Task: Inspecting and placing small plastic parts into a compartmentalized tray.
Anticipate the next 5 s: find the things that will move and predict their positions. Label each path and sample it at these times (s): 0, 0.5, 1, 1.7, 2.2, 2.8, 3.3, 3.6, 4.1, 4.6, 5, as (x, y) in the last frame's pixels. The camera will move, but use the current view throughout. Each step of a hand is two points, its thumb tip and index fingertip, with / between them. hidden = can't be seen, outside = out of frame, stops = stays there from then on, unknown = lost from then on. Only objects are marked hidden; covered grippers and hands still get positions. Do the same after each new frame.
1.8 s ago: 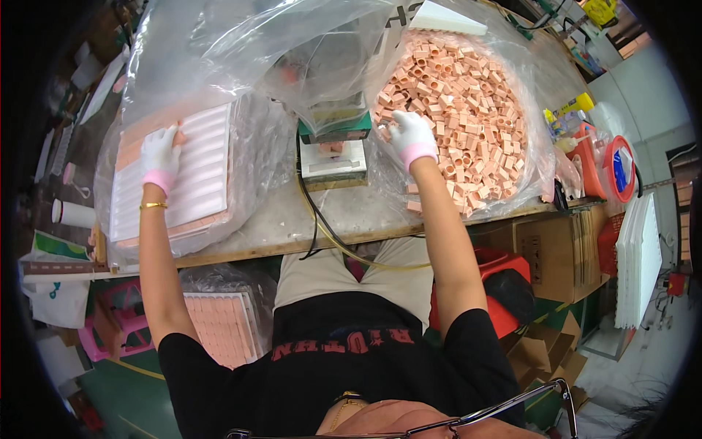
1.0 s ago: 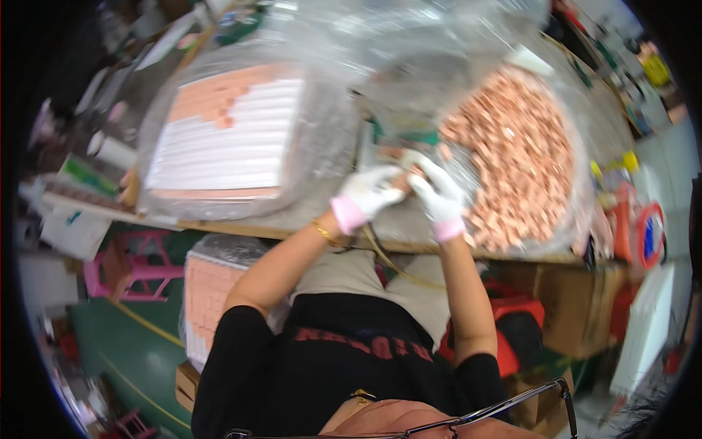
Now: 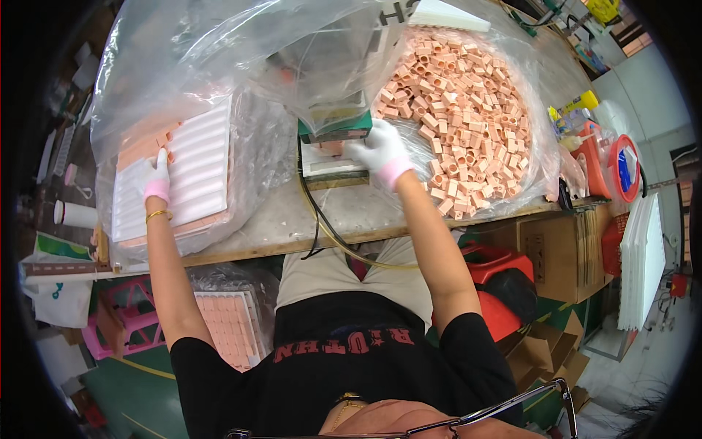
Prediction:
peach plastic square sleeve: hidden (245, 159) (346, 177) hidden hidden hidden hidden hidden hidden hidden hidden
peach plastic tube insert: hidden hidden (358, 162) (354, 146) hidden hidden hidden hidden hidden hidden hidden
bunch of peach plastic parts: hidden hidden hidden hidden (337, 142) (332, 145) (308, 187) (268, 260) (215, 352) (206, 369) hidden
left hand: (164, 151)/(160, 161) (237, 161)/(239, 146) (331, 176)/(351, 167) (298, 153)/(284, 135) (321, 157)/(289, 126) (344, 155)/(329, 126) (317, 199)/(309, 174) (277, 268)/(270, 243) (226, 355)/(217, 347) (207, 376)/(199, 369) (197, 357)/(193, 353)
right hand: (352, 145)/(355, 132) (384, 134)/(384, 120) (358, 172)/(363, 146) (342, 152)/(354, 141) (358, 150)/(369, 142) (349, 149)/(350, 139) (340, 186)/(334, 176) (290, 250)/(276, 236) (254, 299)/(244, 287) (266, 296)/(256, 284) (266, 297)/(257, 285)

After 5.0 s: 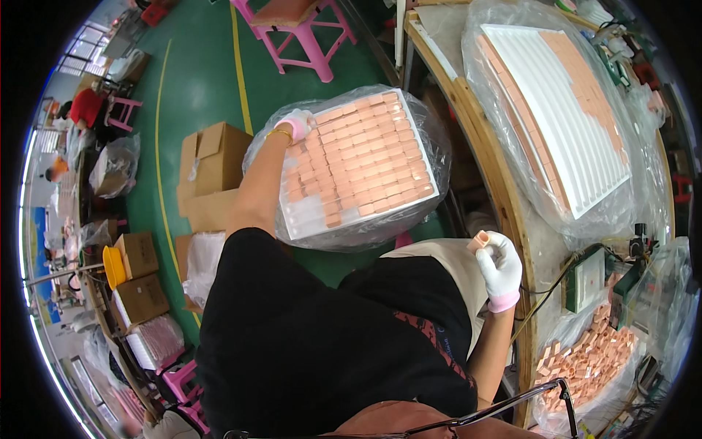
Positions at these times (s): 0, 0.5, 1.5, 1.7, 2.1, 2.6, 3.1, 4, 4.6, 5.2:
peach plastic tube part: (478, 241) (439, 221) hidden hidden hidden hidden hidden hidden hidden hidden
peach plastic square sleeve: hidden hidden hidden hidden hidden hidden hidden (562, 288) (571, 286) (573, 262)
peach plastic tube insert: hidden hidden hidden hidden hidden hidden hidden (588, 311) (586, 296) hidden
left hand: (308, 126)/(309, 118) (434, 212)/(446, 215) (272, 122)/(282, 115) (284, 117)/(286, 119) (345, 71)/(344, 60) (529, 66)/(527, 59) (560, 89)/(560, 83) (580, 289)/(578, 293) (590, 240)/(599, 238) (585, 110)/(576, 88)
right hand: (478, 250)/(484, 235) (443, 231)/(449, 214) (461, 241)/(470, 222) (468, 244)/(478, 225) (482, 254)/(493, 238) (538, 317)/(547, 308) (581, 330)/(580, 330) (584, 316)/(592, 306) (577, 292)/(586, 293) (582, 332)/(584, 331)

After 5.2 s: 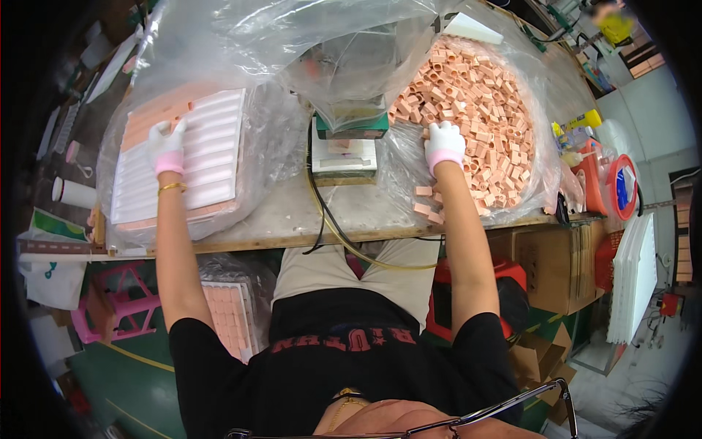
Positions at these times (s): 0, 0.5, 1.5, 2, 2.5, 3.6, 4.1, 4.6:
peach plastic square sleeve: (171, 127) (339, 174) hidden hidden hidden hidden hidden hidden
bunch of peach plastic sleeves: hidden hidden (225, 78) (226, 79) (227, 79) (235, 76) (242, 70) (224, 72)
peach plastic tube insert: hidden hidden hidden hidden (435, 155) (402, 185) (396, 181) (377, 182)
left hand: (181, 122)/(165, 126) (327, 169)/(335, 166) (204, 91)/(217, 67) (210, 93)/(214, 85) (218, 76)/(222, 74) (233, 81)/(236, 78) (239, 77)/(243, 72) (230, 78)/(231, 68)
right hand: (431, 136)/(433, 132) (358, 181)/(354, 161) (373, 161)/(379, 147) (417, 173)/(425, 159) (428, 178)/(434, 166) (408, 191)/(410, 182) (404, 190)/(406, 176) (383, 192)/(383, 174)

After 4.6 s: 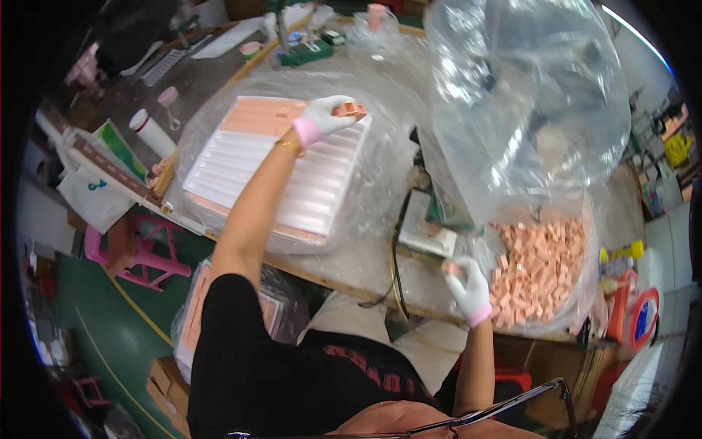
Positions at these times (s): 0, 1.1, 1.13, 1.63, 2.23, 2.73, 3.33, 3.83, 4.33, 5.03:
bunch of peach plastic sleeves: (349, 110) (403, 261) (403, 261) (402, 267) (413, 264) (402, 257) (406, 264) (416, 262) hidden hidden
peach plastic tube insert: (451, 269) (436, 229) (438, 229) (435, 227) (435, 227) hidden hidden hidden hidden hidden
peach plastic tube insert: hidden hidden hidden (475, 220) (438, 267) (444, 232) (440, 226) (440, 226) hidden hidden
peach plastic tube insert: hidden hidden hidden hidden hidden hidden hidden (430, 264) (439, 224) hidden
left hand: (351, 118)/(355, 109) (415, 269)/(415, 250) (414, 270)/(413, 251) (410, 280)/(408, 261) (425, 281)/(421, 266) (412, 269)/(413, 240) (409, 275)/(410, 250) (423, 276)/(425, 245) (409, 224)/(401, 189) unknown
right hand: (448, 276)/(454, 260) (429, 226)/(439, 222) (430, 226)/(440, 221) (472, 224)/(477, 215) (424, 276)/(430, 255) (431, 238)/(444, 233) (498, 249)/(498, 247) (425, 275)/(428, 255) (430, 232)/(440, 224) (436, 232)/(441, 225)

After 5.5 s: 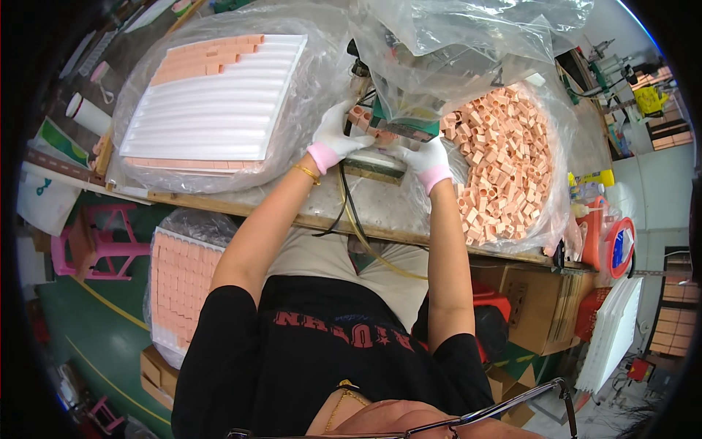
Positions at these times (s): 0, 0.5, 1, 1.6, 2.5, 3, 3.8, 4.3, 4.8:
bunch of peach plastic parts: (373, 126) (375, 152) (361, 184) (330, 192) (171, 334) (158, 348) hidden hidden hidden
peach plastic tube part: hidden hidden hidden hidden (379, 176) (268, 273) (224, 289) (230, 284) (215, 319)
left hand: (368, 138)/(348, 99) (376, 162)/(373, 133) (379, 184)/(373, 162) (349, 193)/(340, 168) (178, 335)/(162, 321) (233, 285)/(244, 272) (168, 319)/(164, 317) (162, 316)/(157, 316) (227, 318)/(224, 313)
right hand: (393, 148)/(402, 133) (381, 166)/(385, 137) (386, 183)/(389, 153) (376, 182)/(378, 158) (370, 182)/(375, 164) (273, 282)/(261, 262) (230, 299)/(214, 287) (238, 291)/(217, 276) (246, 306)/(220, 291)

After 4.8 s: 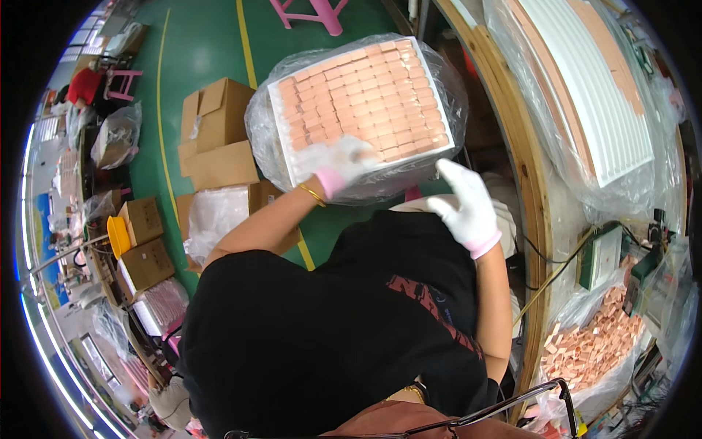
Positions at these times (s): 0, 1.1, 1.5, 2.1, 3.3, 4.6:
left hand: (381, 172)/(379, 163) (301, 114)/(289, 120) (293, 125)/(286, 128) (297, 122)/(288, 109) (525, 27)/(531, 13) (619, 160)/(620, 159)
right hand: (434, 202)/(441, 166) (487, 199)/(499, 175) (491, 200)/(504, 177) (494, 206)/(506, 184) (533, 276)/(551, 263) (602, 296)/(604, 300)

